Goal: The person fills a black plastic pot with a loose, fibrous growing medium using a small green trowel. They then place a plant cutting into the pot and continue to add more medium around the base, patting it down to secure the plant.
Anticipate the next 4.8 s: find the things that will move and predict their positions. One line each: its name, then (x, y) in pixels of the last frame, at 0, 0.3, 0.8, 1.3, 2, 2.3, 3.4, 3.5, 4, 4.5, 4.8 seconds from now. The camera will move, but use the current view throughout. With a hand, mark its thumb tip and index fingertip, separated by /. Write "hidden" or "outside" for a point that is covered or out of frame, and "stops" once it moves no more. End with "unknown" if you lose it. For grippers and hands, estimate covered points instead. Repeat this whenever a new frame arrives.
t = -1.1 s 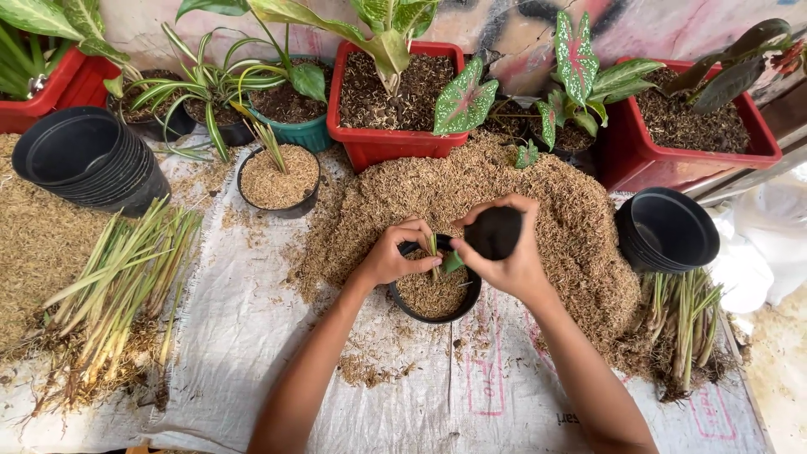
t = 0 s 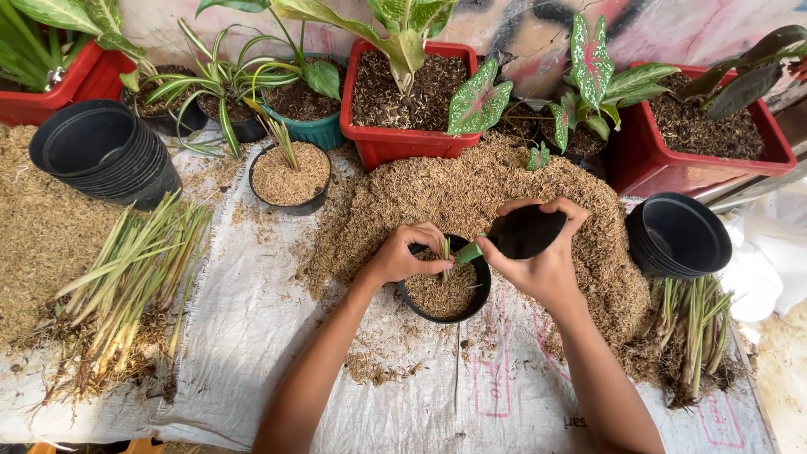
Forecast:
small black trowel with green handle: (511, 237) (512, 238) (496, 239) (497, 246) (510, 237) (510, 232) (494, 235) (493, 234) (496, 235) (502, 242) (507, 242)
right hand: (484, 239)/(543, 211) (480, 243)/(538, 215) (468, 243)/(519, 212) (480, 253)/(520, 219) (487, 239)/(538, 211) (481, 237)/(536, 204) (456, 258)/(484, 220) (456, 263)/(476, 224) (464, 263)/(512, 206) (469, 278)/(490, 236) (485, 264)/(521, 215)

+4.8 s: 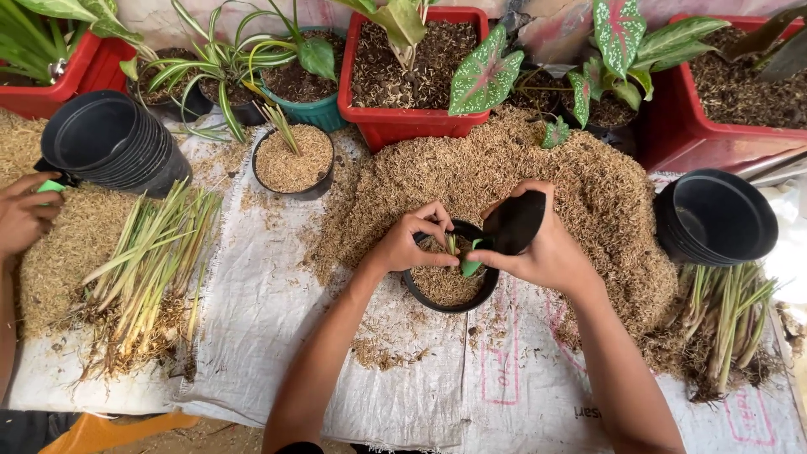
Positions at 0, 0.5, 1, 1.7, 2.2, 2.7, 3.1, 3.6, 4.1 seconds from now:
small black trowel with green handle: (506, 228) (518, 223) (508, 224) (515, 233) (518, 224) (517, 216) (523, 214) stops
left hand: (458, 262)/(446, 254) (463, 262)/(447, 254) (460, 265)/(452, 252) (433, 232)/(455, 218) (411, 241)/(425, 224) (433, 228)/(435, 217) (441, 225)/(447, 223) (461, 228)/(468, 224) (459, 234)/(471, 230)
right hand: (483, 252)/(521, 199) (493, 240)/(532, 188) (476, 247)/(500, 207) (479, 253)/(503, 212) (493, 234)/(531, 187) (483, 241)/(503, 200) (490, 221)/(538, 177) (494, 230)/(544, 178) (491, 227)/(535, 183)

